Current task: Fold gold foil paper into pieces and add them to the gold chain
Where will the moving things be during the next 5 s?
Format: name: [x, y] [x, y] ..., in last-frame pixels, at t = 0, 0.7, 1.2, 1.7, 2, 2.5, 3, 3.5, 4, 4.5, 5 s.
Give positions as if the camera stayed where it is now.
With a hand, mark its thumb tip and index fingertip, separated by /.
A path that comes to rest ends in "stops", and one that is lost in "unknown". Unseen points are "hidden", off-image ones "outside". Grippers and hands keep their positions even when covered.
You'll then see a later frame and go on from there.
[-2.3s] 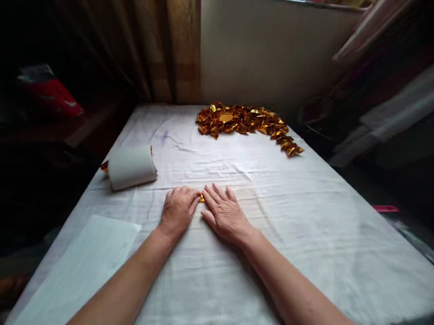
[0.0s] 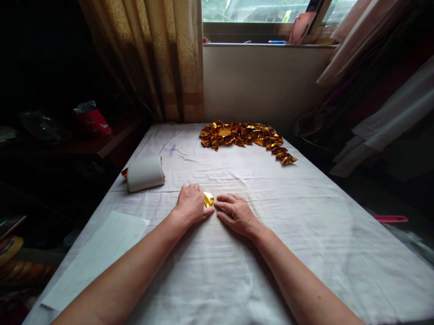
left hand: [212, 207]/[202, 197] [205, 201]/[207, 190] [200, 204]/[202, 201] [201, 207]/[201, 199] [200, 206]/[200, 199] stops
right hand: [218, 212]/[212, 205] [218, 212]/[212, 207] [217, 212]/[211, 208] [213, 215]/[207, 209] [208, 208]/[204, 206] [216, 207]/[214, 189] [209, 213]/[211, 191] [206, 212]/[211, 191] [210, 215]/[210, 192] [209, 213]/[210, 191] [207, 209]/[209, 194]

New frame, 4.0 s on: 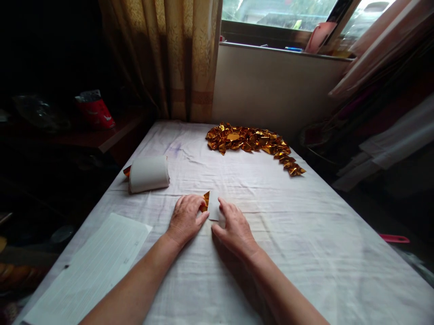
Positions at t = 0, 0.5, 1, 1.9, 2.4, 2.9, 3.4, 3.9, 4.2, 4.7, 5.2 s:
left hand: [205, 212]/[205, 208] [205, 211]/[204, 208] [205, 211]/[203, 207] [205, 212]/[207, 202] [205, 212]/[207, 201] [205, 212]/[208, 200] [205, 209]/[210, 199] [205, 212]/[210, 203] [202, 213]/[203, 211] stops
right hand: [218, 224]/[217, 199] [216, 222]/[217, 197] [214, 217]/[216, 200] [222, 192]/[216, 188] [219, 195]/[214, 195] [219, 201]/[214, 189] [226, 210]/[213, 203] [218, 213]/[211, 208] [214, 219]/[210, 217] [211, 213]/[210, 214] [209, 211]/[210, 212]

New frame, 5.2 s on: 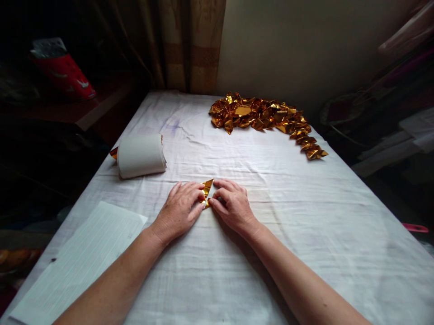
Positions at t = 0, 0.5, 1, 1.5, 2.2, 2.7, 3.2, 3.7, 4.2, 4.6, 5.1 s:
gold foil sheet with white backing: [210, 192] [209, 192] [209, 191] [210, 193] [211, 196] [209, 199] [207, 201] [208, 200] stops
left hand: [203, 203]/[204, 202] [205, 205]/[205, 202] [205, 204]/[204, 203] [204, 205]/[204, 203] [193, 204]/[204, 197] [194, 203]/[211, 193] [198, 200]/[203, 200] [208, 211]/[206, 209] [213, 212]/[205, 208] [211, 210]/[204, 207] [212, 210]/[215, 199]
right hand: [211, 199]/[212, 201] [210, 198]/[212, 200] [209, 199]/[211, 199] [218, 197]/[215, 197] [230, 201]/[219, 186] [224, 197]/[214, 194] [215, 212]/[210, 211] [218, 207]/[214, 208] [216, 204]/[215, 204] [221, 201]/[216, 202] [222, 203]/[217, 202]

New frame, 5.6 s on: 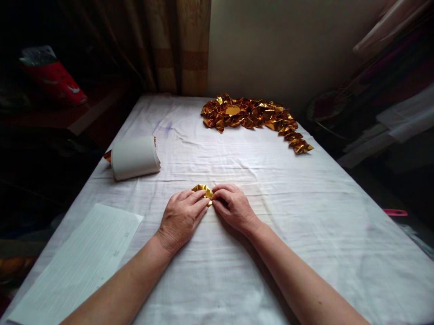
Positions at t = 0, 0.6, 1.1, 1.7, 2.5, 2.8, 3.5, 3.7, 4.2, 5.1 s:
left hand: [207, 207]/[211, 200] [206, 207]/[209, 201] [206, 207]/[210, 199] [206, 217]/[213, 204] [195, 222]/[205, 212] [189, 217]/[197, 212] [186, 204]/[189, 204] [187, 203]/[191, 203] [190, 205]/[187, 205] [190, 199]/[189, 198]
right hand: [214, 199]/[212, 201] [219, 206]/[209, 194] [214, 217]/[210, 198] [217, 217]/[211, 200] [216, 216]/[212, 199] [214, 213]/[211, 200] [210, 209]/[210, 202] [208, 211]/[206, 203] [203, 205]/[206, 204] [209, 197]/[207, 197]

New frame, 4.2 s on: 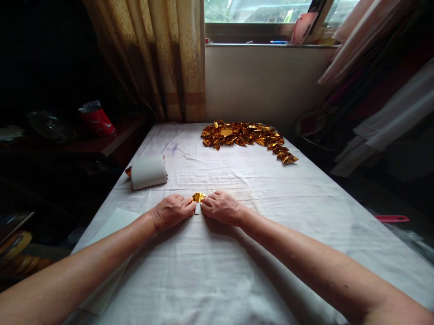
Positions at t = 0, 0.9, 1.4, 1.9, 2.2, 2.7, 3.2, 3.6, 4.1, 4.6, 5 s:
left hand: [192, 208]/[189, 209] [192, 203]/[191, 203] [192, 198]/[192, 197] [193, 201]/[197, 196] [192, 201]/[197, 195] [185, 203]/[193, 196] [198, 207]/[200, 193] [194, 210]/[195, 195] [194, 209]/[196, 195] [191, 209]/[195, 196] [205, 207]/[208, 195]
right hand: [203, 208]/[206, 209] [208, 201]/[206, 202] [207, 196]/[207, 197] [210, 194]/[208, 194] [197, 207]/[197, 193] [202, 207]/[203, 192] [201, 207]/[203, 192] [200, 207]/[202, 190] [204, 209]/[204, 193] [209, 214]/[206, 199] [210, 213]/[208, 198]

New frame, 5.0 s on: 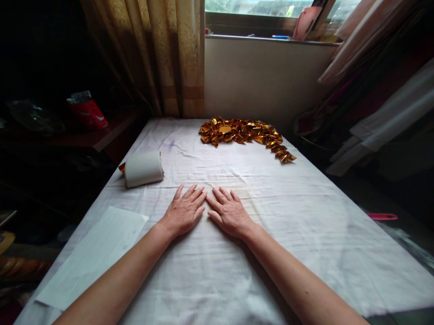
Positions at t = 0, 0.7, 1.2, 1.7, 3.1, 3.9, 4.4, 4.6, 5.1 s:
gold foil sheet with white backing: [199, 195] [201, 195] [201, 200] [202, 201] [201, 201] [201, 200] [202, 197] [204, 188] [205, 165]
left hand: [202, 206]/[206, 194] [195, 200]/[197, 195] [195, 197]/[194, 198] [200, 215]/[201, 201] [192, 221]/[198, 207] [195, 203]/[192, 198] [194, 200]/[193, 199] [197, 189]/[195, 189] [199, 164]/[198, 164]
right hand: [208, 212]/[205, 197] [208, 205]/[205, 195] [209, 192]/[209, 198] [208, 198]/[205, 191] [211, 218]/[208, 198] [211, 208]/[207, 198] [212, 191]/[208, 188] [214, 183]/[211, 188] [211, 165]/[208, 164]

